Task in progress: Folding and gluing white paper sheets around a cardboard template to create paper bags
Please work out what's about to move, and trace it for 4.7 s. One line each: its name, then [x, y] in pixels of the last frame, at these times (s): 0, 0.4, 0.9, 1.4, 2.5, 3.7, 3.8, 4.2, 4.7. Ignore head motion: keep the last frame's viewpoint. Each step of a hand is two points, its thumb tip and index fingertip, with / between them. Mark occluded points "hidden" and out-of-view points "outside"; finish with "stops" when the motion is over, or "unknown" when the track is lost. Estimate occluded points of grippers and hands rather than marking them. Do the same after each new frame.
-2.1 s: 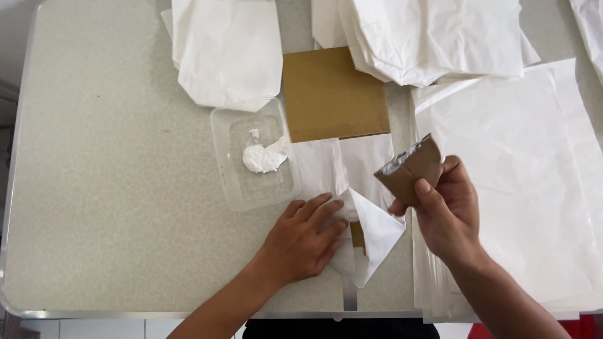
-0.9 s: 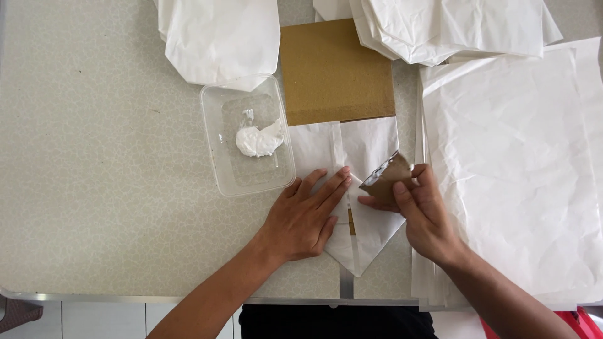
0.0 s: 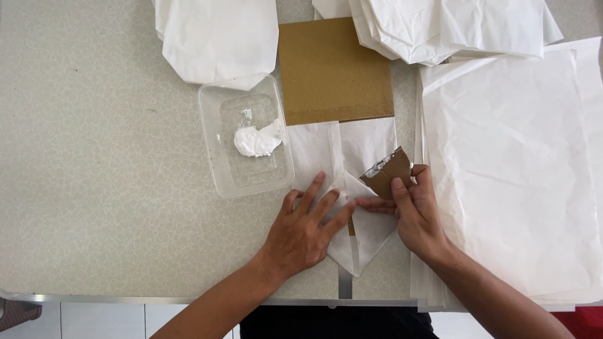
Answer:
small cardboard glue spreader: [388, 174] [396, 170] [391, 197] [377, 233] [384, 222] [360, 168] [364, 159] [367, 162] [363, 179]
left hand: [333, 221]/[355, 201] [332, 222]/[354, 206] [329, 221]/[352, 196] [332, 217]/[337, 215] [360, 247]/[342, 203] [362, 248]/[351, 207] stops
right hand: [400, 180]/[399, 173] [408, 177]/[410, 171] [388, 203]/[396, 201] [379, 241]/[379, 234] [381, 231]/[366, 207] [369, 167]/[368, 173] [379, 156]/[371, 163] [380, 160]/[377, 168] [373, 180]/[370, 183]

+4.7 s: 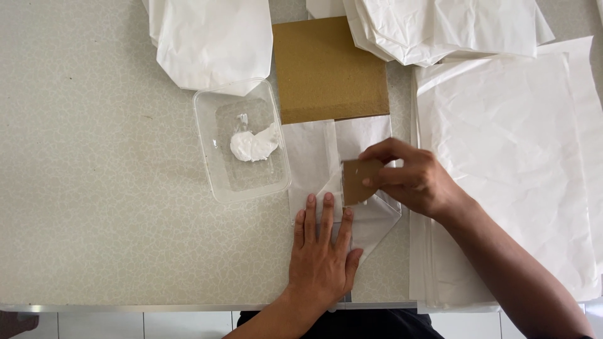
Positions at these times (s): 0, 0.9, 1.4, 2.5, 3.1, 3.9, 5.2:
small cardboard glue spreader: [361, 180] [364, 167] [403, 157] [320, 206] [338, 179] [378, 240] [374, 181]
left hand: [362, 249]/[350, 209] [342, 216]/[336, 212] [363, 253]/[357, 237] stops
right hand: [371, 181]/[367, 183] [373, 173]/[383, 129] [410, 154]/[406, 142] [315, 191]/[307, 183] [342, 168]/[330, 166] [377, 218]/[345, 213] [375, 176]/[378, 160]

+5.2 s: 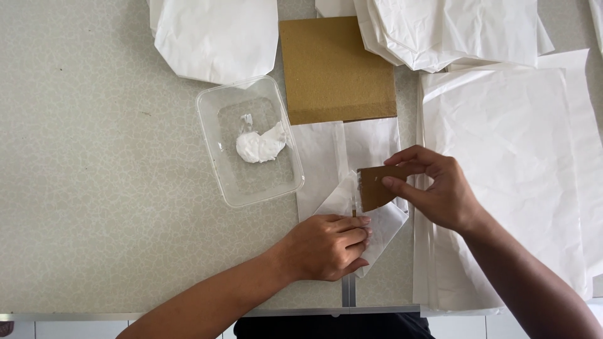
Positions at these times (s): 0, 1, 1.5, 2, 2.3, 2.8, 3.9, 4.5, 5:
small cardboard glue spreader: [380, 186] [384, 217] [384, 208] [289, 172] [287, 178] stops
left hand: [367, 262]/[362, 242] [345, 207]/[346, 194] [345, 207]/[343, 196] [341, 206]/[337, 203] [347, 206]/[344, 192] [339, 204]/[345, 179] [348, 202]/[337, 204] [351, 200]/[350, 202] [349, 196]/[352, 200]
right hand: [385, 182]/[387, 165] [391, 212]/[399, 204] [389, 198]/[394, 190] [302, 182]/[305, 191] [340, 182]/[330, 174] [375, 204]/[374, 185] [381, 199]/[374, 193] stops

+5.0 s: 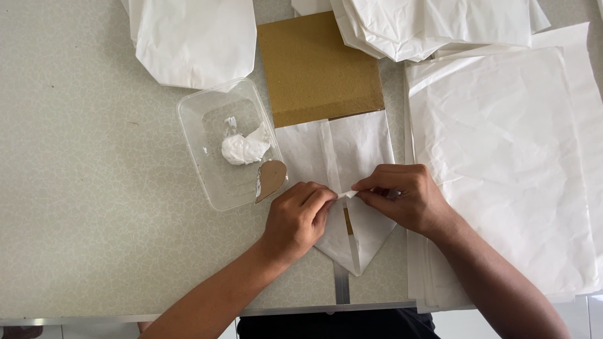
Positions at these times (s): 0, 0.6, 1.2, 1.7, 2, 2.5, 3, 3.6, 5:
left hand: [332, 194]/[335, 198] [336, 196]/[331, 192] [335, 198]/[333, 207] [340, 197]/[335, 180] [336, 202]/[338, 205] [333, 212]/[343, 217] [330, 210]/[341, 212] [333, 210]/[339, 212] [336, 234]/[345, 218]
right hand: [363, 191]/[354, 190] [359, 186]/[354, 184] [364, 188]/[364, 185] [362, 190]/[356, 182] [365, 204]/[359, 208] [369, 205]/[361, 210] [364, 206]/[358, 211] [362, 216]/[362, 216] [366, 224]/[366, 191]

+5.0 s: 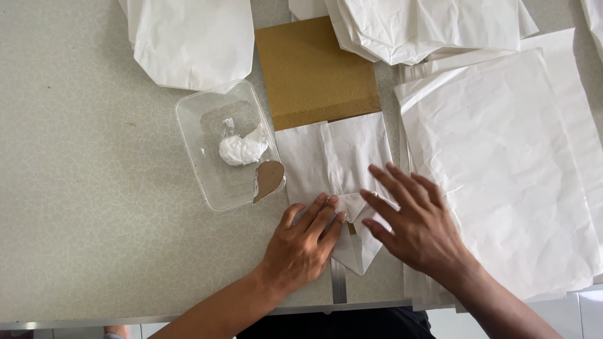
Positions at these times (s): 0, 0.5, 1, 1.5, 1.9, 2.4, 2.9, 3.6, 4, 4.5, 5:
small cardboard glue spreader: [269, 179] [269, 179] [269, 179] [269, 179] [269, 179] [269, 179] [269, 179] [391, 143] [370, 150] [393, 155] [490, 175]
partly folded white paper bag: [340, 187] [341, 187] [340, 187] [339, 188] [341, 187] [340, 188] [345, 188] [362, 219] [365, 222] [416, 255] [534, 209]
golden-brown cardboard template: [318, 73] [318, 73] [318, 73] [318, 73] [318, 73] [318, 73] [318, 73] [316, 107] [320, 107] [347, 113] [409, 138]
left hand: [333, 231]/[342, 216] [338, 232]/[346, 212] [338, 235]/[348, 213] [334, 234]/[349, 214] [335, 233]/[339, 213] [343, 221]/[341, 214] [339, 230]/[343, 201] [359, 297]/[356, 214] [340, 293]/[360, 199] [352, 329]/[372, 219] [300, 205]/[261, 130]
right hand: [363, 221]/[362, 189] [359, 253]/[364, 220] [363, 237]/[368, 196] [368, 227]/[371, 186] [349, 257]/[339, 229] [358, 269]/[360, 245] [293, 191]/[277, 182] [420, 147]/[434, 114] [397, 148]/[399, 153] [426, 151]/[425, 154] [541, 170]/[532, 162]

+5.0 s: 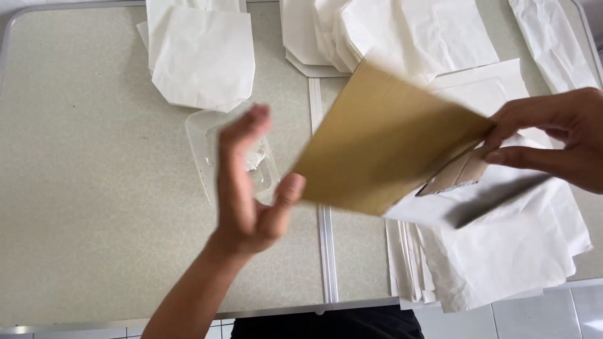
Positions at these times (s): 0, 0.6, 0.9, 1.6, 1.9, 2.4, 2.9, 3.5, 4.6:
small cardboard glue spreader: [457, 172] [332, 218] [419, 125] [380, 100] [360, 93] [346, 114] [351, 123] [342, 116] [347, 105]
partly folded white paper bag: [490, 193] [406, 146] [344, 145] [340, 167] [337, 166] [340, 178] stops
golden-brown cardboard template: [386, 141] [328, 254] [351, 270] stops
left hand: [295, 174]/[265, 118] [312, 230]/[323, 230] [321, 268]/[318, 228] [341, 193]/[317, 194] [341, 164]/[337, 152] [324, 154]/[325, 133] stops
right hand: [489, 159]/[482, 153] [351, 206]/[354, 212] [459, 123]/[460, 118] [405, 99]/[408, 103] [391, 76]/[387, 78] [357, 106]/[358, 89] [363, 106]/[360, 102] [353, 102]/[350, 94] [353, 108]/[356, 88]

